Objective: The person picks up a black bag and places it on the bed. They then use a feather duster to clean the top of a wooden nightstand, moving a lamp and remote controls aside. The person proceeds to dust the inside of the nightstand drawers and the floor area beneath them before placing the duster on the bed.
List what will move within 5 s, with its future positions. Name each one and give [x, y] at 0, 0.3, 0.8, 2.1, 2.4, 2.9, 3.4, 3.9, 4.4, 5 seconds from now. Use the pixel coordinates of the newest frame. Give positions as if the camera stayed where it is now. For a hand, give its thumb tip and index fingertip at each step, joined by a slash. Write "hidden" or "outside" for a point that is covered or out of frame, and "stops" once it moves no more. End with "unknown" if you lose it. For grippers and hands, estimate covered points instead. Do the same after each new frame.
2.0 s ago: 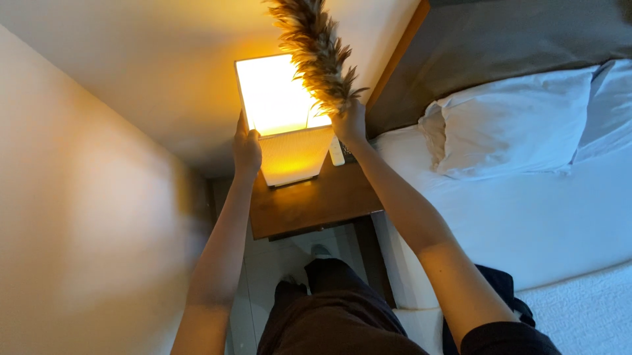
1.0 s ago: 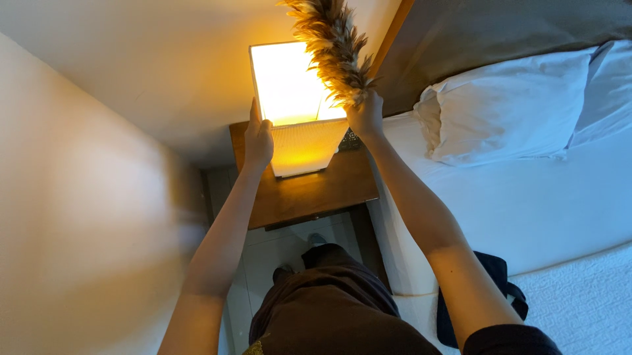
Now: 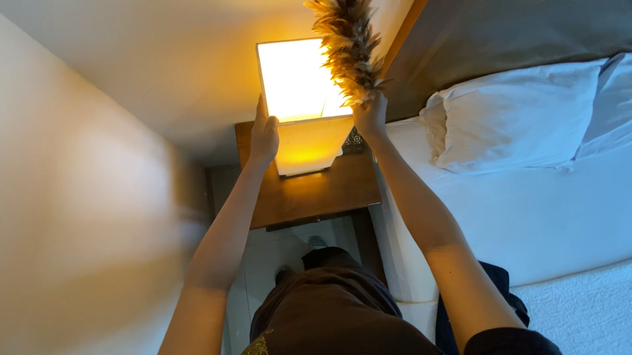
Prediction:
brown feather duster: [352, 54] [345, 43] [332, 40] [334, 41] [340, 45] [262, 165] [272, 157] [222, 152] [257, 184] [244, 139]
square table lamp: [306, 113] [302, 108] [293, 106] [295, 105] [294, 104] [223, 81] stops
left hand: [273, 120]/[259, 92] [270, 110]/[257, 85] [255, 112]/[246, 86] [260, 104]/[253, 81] [260, 108]/[250, 80] [223, 200]/[231, 203] [231, 238]/[236, 237] [206, 214]/[214, 217] [208, 219]/[219, 219] [181, 227]/[192, 228]
right hand: [355, 99]/[361, 98] [354, 95]/[360, 97] [338, 96]/[346, 91] [346, 90]/[350, 93] [341, 84]/[347, 86] [318, 213]/[324, 201] [287, 190]/[292, 187] [252, 206]/[259, 194] [263, 210]/[263, 216] [254, 205]/[258, 202]

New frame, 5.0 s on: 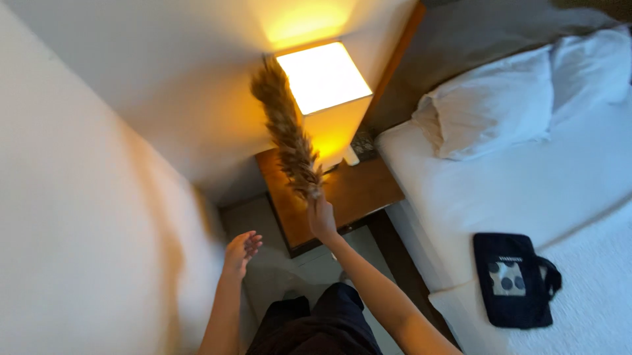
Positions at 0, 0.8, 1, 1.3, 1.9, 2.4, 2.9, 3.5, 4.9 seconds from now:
brown feather duster: [291, 143] [276, 185] [257, 142] [275, 192] [298, 191] [310, 157] [324, 134] [343, 139] [345, 144]
square table lamp: [324, 108] [324, 108] [324, 108] [324, 108] [324, 108] [324, 108] [324, 108] [324, 108] [274, 98]
left hand: [246, 234]/[253, 235] [250, 188]/[258, 188] [250, 182]/[255, 178] [249, 180]/[251, 174] [255, 185]/[256, 180] [261, 199]/[266, 195] [273, 198]/[277, 192] [290, 156]/[292, 152] [314, 108]/[299, 79]
right hand: [310, 199]/[311, 198] [292, 215]/[297, 214] [285, 202]/[292, 196] [290, 219]/[291, 220] [307, 233]/[310, 229] [324, 218]/[334, 205] [340, 202]/[341, 194] [359, 182]/[360, 191] [356, 162]/[355, 173]

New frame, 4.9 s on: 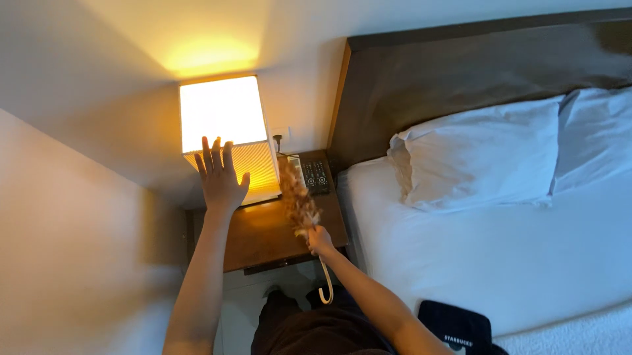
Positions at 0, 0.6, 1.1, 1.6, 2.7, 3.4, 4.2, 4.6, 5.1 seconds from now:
brown feather duster: [299, 200] [302, 184] [278, 112] [200, 112] [191, 104] [207, 133] [222, 129] [251, 153] [262, 158]
square table lamp: [232, 140] [231, 147] [233, 163] [216, 156] [228, 163] [230, 165] [228, 167] [226, 165] [220, 169]
left hand: [245, 174]/[227, 143] [245, 180]/[227, 145] [199, 159]/[172, 138] [201, 166]/[179, 129] [204, 167]/[183, 131] [201, 170]/[175, 131] [202, 167]/[181, 133] [205, 168]/[186, 136] [201, 171]/[182, 139]
right hand: [307, 222]/[305, 233] [316, 211]/[315, 219] [339, 123]/[341, 105] [213, 96]/[217, 99] [209, 83]/[215, 79] [217, 107]/[210, 105] [229, 110]/[232, 110] [231, 117]/[235, 117] [257, 137]/[257, 132]

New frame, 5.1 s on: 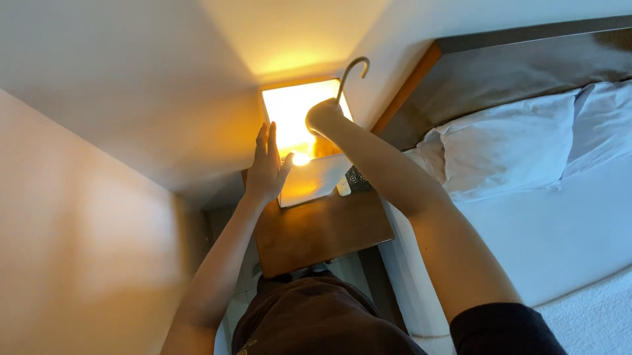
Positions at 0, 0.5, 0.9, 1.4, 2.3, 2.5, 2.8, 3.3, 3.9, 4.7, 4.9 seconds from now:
brown feather duster: [322, 145] [314, 145] [296, 93] [286, 99] [318, 128] [283, 110] [321, 120] [316, 123] [314, 111] [323, 228] [309, 239]
square table lamp: [304, 153] [303, 152] [309, 155] [310, 162] [302, 156] [298, 148] [289, 140] [287, 137] [291, 120] stops
left hand: [292, 154]/[271, 124] [287, 153]/[266, 122] [272, 136]/[260, 111] [265, 128]/[260, 108] [267, 131]/[259, 107] [264, 119]/[259, 99] [263, 117]/[256, 93] [259, 127]/[254, 103] [254, 140]/[244, 119] [284, 258]/[274, 249] [282, 254]/[273, 240]
right hand: [319, 124]/[317, 120] [316, 122]/[316, 118] [324, 74]/[323, 74] [313, 95]/[316, 98] [322, 110]/[324, 110] [305, 102]/[305, 98] [313, 89]/[313, 88] [286, 100]/[285, 98] [354, 106]/[353, 94] [338, 270]/[338, 273] [338, 269]/[341, 266]

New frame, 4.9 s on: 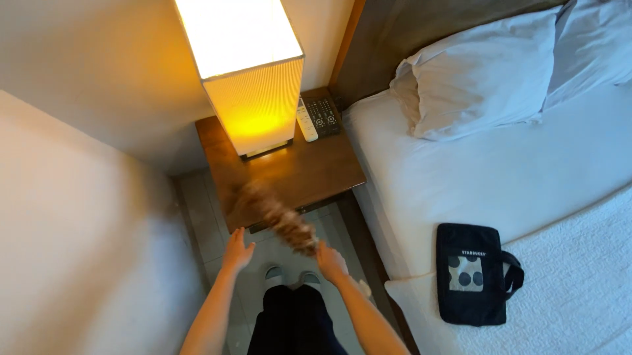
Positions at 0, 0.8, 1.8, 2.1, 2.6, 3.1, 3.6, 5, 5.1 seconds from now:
brown feather duster: [282, 221] [328, 200] [319, 196] [347, 177] [391, 189] [356, 188] [363, 204] [334, 212] [341, 228]
wooden nightstand drawer: hidden hidden [288, 201] [293, 195] [299, 201] [309, 223] [318, 239] [314, 233] [314, 235]
left hand: [255, 241]/[243, 226] [263, 261]/[251, 243] [289, 210]/[286, 201] [303, 199]/[301, 190] [306, 202]/[306, 200] [317, 232]/[316, 227] [326, 251]/[326, 245] [323, 243]/[323, 240] [323, 245]/[322, 240]
right hand: [318, 250]/[321, 247] [329, 239]/[332, 248] [312, 219]/[310, 218] [325, 198]/[322, 194] [350, 205]/[355, 198] [377, 219]/[378, 219] [382, 217]/[384, 214] [337, 215]/[343, 211] [341, 221]/[344, 215]

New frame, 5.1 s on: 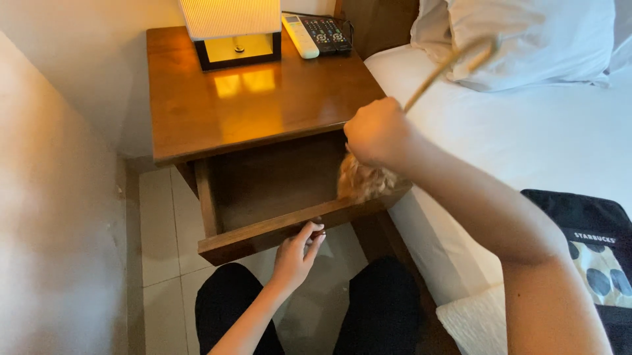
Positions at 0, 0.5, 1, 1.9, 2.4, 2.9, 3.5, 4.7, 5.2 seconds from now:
brown feather duster: [363, 177] [342, 150] [275, 185] [279, 173] [306, 193] [302, 152] [283, 110] [358, 148] [227, 139]
right hand: [365, 159]/[370, 144] [370, 133]/[377, 131] [329, 179]/[320, 182] [355, 152]/[349, 157] [353, 170]/[340, 166] [393, 127]/[369, 120] [372, 124]/[359, 121] [380, 126]/[385, 127] [337, 137]/[325, 141]

